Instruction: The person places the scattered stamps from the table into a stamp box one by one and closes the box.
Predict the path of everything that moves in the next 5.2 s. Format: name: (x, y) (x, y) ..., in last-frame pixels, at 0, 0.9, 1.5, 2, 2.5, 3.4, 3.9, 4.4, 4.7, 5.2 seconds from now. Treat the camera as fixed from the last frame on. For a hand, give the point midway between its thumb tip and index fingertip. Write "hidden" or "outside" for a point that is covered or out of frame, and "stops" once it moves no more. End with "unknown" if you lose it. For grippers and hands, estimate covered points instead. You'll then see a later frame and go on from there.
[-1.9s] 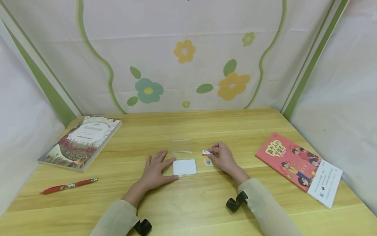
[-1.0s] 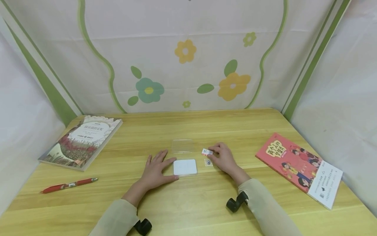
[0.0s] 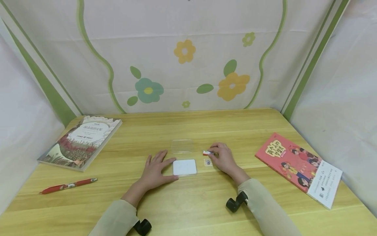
white and red stamp: (207, 153) (207, 153) (208, 153) (207, 153) (208, 153) (209, 153) (209, 152) (192, 155) (182, 163) (181, 167)
right hand: (208, 155) (208, 154) (208, 153) (209, 153) (209, 153) (208, 154) (209, 152) (194, 154) (183, 161) (181, 165)

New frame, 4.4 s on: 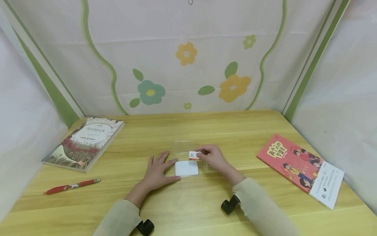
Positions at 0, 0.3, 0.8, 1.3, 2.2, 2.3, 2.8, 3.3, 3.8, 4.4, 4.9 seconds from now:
white and red stamp: (194, 156) (184, 163) (183, 168) stops
right hand: (196, 155) (186, 162) (183, 165) (182, 166) (204, 155) (209, 156) (209, 163) stops

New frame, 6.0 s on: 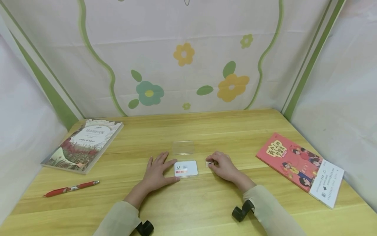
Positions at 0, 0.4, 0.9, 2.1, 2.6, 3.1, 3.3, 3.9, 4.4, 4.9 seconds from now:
small cream stamp with dark picture: (210, 163) (209, 164) (209, 162) (193, 166) stops
right hand: (207, 165) (207, 166) (207, 164) (192, 166) stops

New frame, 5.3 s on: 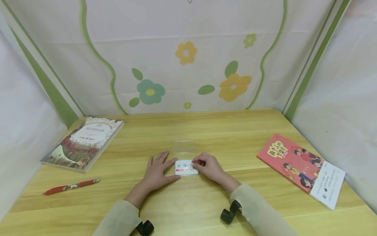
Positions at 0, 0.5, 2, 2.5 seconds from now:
right hand: (192, 165) (197, 153) (193, 154) unknown

